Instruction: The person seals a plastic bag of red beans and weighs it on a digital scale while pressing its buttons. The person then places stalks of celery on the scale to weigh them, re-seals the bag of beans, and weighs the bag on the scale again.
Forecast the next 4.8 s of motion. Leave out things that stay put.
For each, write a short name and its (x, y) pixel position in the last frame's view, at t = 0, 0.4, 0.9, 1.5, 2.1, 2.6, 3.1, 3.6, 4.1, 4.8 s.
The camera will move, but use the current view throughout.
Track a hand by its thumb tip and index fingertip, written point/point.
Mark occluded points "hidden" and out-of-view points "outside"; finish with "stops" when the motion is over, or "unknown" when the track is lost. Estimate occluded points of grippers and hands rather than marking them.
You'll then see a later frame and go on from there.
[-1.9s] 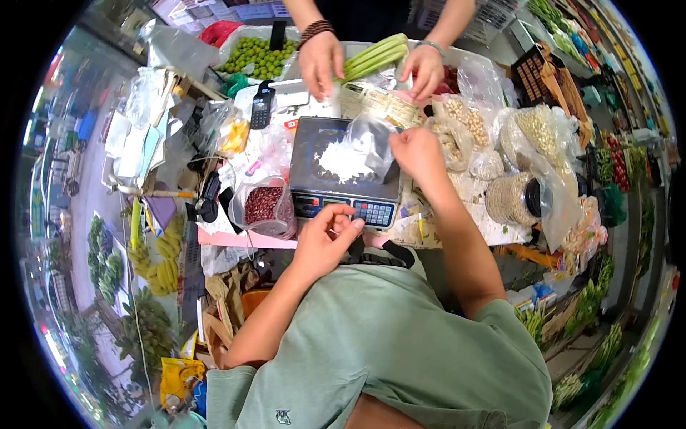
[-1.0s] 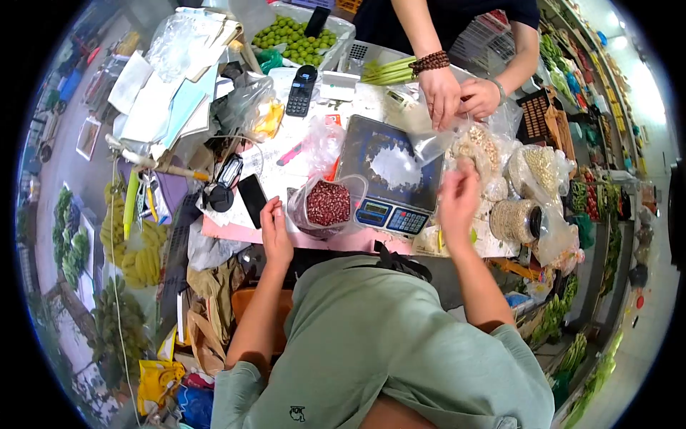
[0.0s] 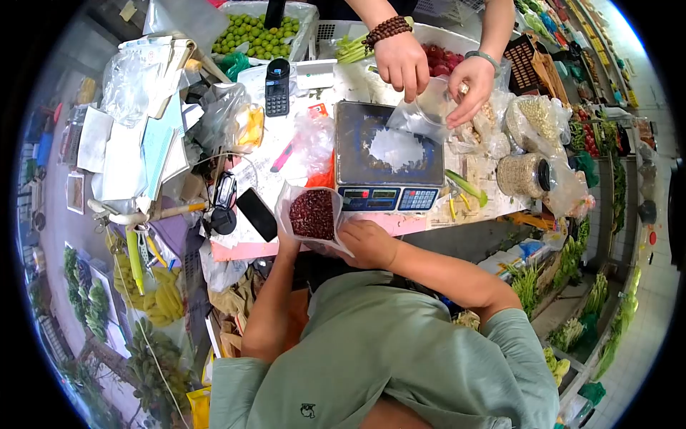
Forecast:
large clear zip bag of red beans: (312, 217) (372, 218) (475, 229) (524, 223) (504, 211) (495, 219) (497, 213) (498, 213) (501, 215) (501, 219)
left hand: (282, 204)/(300, 198) (308, 187)/(340, 179) (445, 202)/(453, 184) (500, 230)/(490, 202) (476, 202)/(493, 210) (463, 195)/(488, 215) (468, 192)/(491, 211) (474, 194)/(496, 212) (477, 190)/(501, 212) (483, 192)/(506, 217)
right hand: (334, 250)/(341, 241) (400, 267)/(397, 255) (511, 218)/(497, 222) (572, 186)/(559, 207) (529, 149)/(521, 166) (517, 144)/(510, 163) (517, 142)/(511, 160) (520, 142)/(514, 162) stops

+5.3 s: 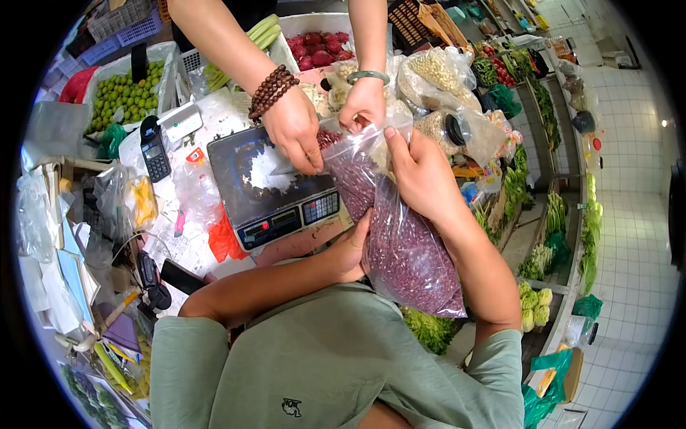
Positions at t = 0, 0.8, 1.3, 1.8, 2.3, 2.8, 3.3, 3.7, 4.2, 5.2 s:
right hand: (389, 132)/(396, 156) (386, 130)/(397, 157) (378, 126)/(388, 152) (378, 128)/(380, 148) (376, 131)/(378, 149) (376, 132)/(379, 151) (375, 132)/(377, 151) stops

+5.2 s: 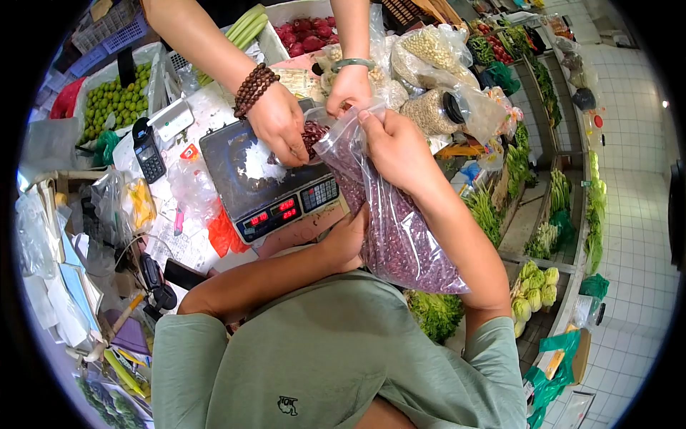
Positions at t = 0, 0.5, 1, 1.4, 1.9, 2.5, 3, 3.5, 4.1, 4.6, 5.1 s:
large clear zip bag of red beans: (389, 204) (386, 201) (390, 198) (390, 196) (391, 199) (391, 199) (390, 199) (390, 201) (382, 201) (359, 197) (329, 217)
left hand: (375, 194)/(399, 194) (376, 199)/(396, 197) (377, 199)/(396, 195) (379, 192)/(401, 192) (377, 193)/(401, 193) (377, 193)/(405, 193) (375, 193)/(401, 192) (378, 197)/(402, 195) (373, 198)/(390, 197) (350, 197)/(348, 188) (306, 233)/(295, 216)
right hand: (365, 112)/(366, 132) (360, 112)/(360, 130) (360, 107)/(367, 128) (360, 107)/(367, 127) (362, 108)/(368, 129) (360, 107)/(369, 130) (358, 106)/(365, 127) (356, 107)/(365, 127) (373, 115)/(377, 135) (408, 166)/(395, 178) (379, 214)/(363, 219)

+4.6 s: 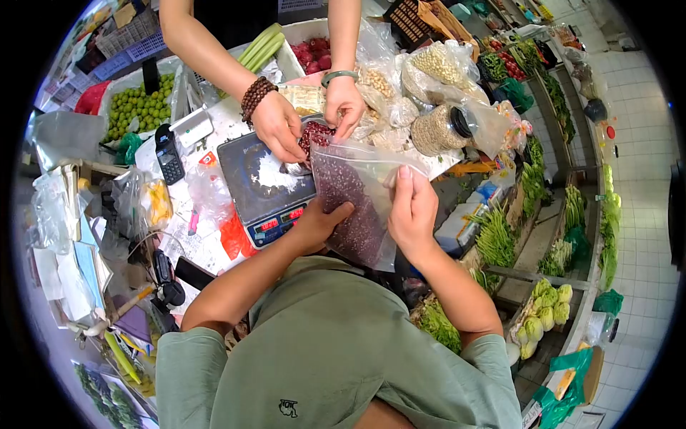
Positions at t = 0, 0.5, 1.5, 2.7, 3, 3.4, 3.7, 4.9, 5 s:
large clear zip bag of red beans: (359, 202) (333, 221) (211, 273) (225, 280) (226, 278) (229, 276) (219, 274) (212, 274) (212, 274)
small clear zip bag for beans: (315, 140) (315, 140) (315, 140) (315, 140) (315, 140) (315, 140) (315, 140) (291, 154) (288, 156)
left hand: (353, 203)/(352, 195) (311, 236)/(301, 220) (205, 299)/(204, 293) (200, 301)/(190, 287) (202, 300)/(191, 287) (207, 295)/(200, 283) (195, 289)/(196, 280) (282, 210)/(258, 194) (287, 190)/(259, 177)
right hand: (402, 169)/(392, 183) (377, 217)/(362, 221) (241, 258)/(236, 257) (239, 261)/(243, 259) (239, 259)/(249, 258) (238, 259)/(248, 256) (236, 258)/(228, 249) (295, 171)/(309, 123) (295, 179)/(292, 133)

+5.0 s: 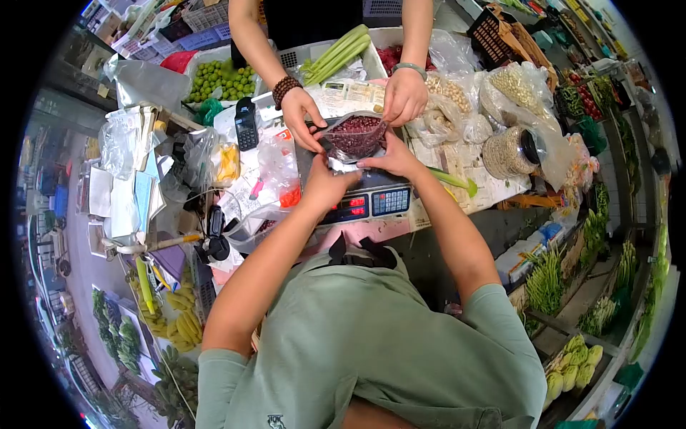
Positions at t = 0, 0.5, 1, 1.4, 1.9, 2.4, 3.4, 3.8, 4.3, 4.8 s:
small clear zip bag for beans: (355, 137) (363, 139) (365, 155) (357, 153) (359, 154) (356, 144) (358, 147) (356, 149) (374, 147) (380, 149)
left hand: (350, 174)/(327, 158) (370, 155)/(342, 121) (371, 171)/(336, 143) (337, 168)/(334, 142) (320, 160)/(325, 153) (319, 149)/(325, 143) (329, 151)/(327, 147) (329, 147)/(329, 139) (379, 134)/(379, 129) (383, 132)/(385, 126)
right hand: (360, 166)/(365, 124) (356, 165)/(358, 133) (354, 178)/(357, 145) (381, 158)/(376, 130) (396, 145)/(394, 138) (396, 139)/(392, 134) (394, 137)/(390, 128) stops

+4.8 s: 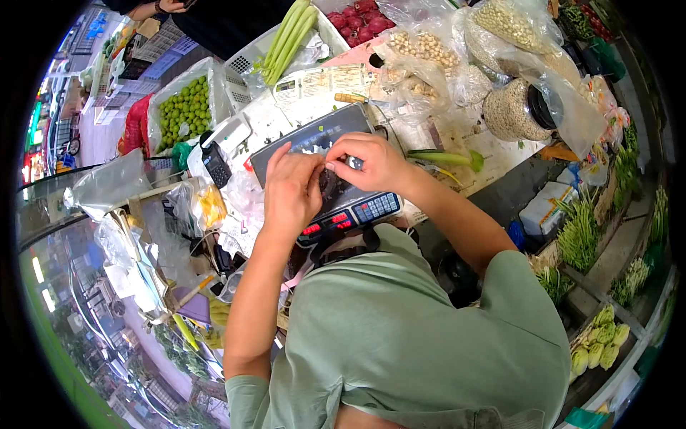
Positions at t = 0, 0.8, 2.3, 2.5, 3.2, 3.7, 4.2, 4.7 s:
small clear zip bag for beans: (330, 180) (319, 181) (302, 187) (302, 188) (305, 188) (304, 190) (296, 191) (293, 192)
left hand: (321, 168)/(320, 161) (303, 171)/(304, 168) (284, 196)/(280, 189) (284, 194)/(283, 191) (294, 195)/(292, 192) (295, 194)/(293, 192) (274, 205)/(268, 203) (265, 207)/(262, 204)
right hand: (333, 166)/(332, 161) (324, 169)/(324, 161) (313, 179)/(313, 173) (312, 185)/(309, 176) (309, 189)/(307, 184) (310, 191)/(308, 186) unknown

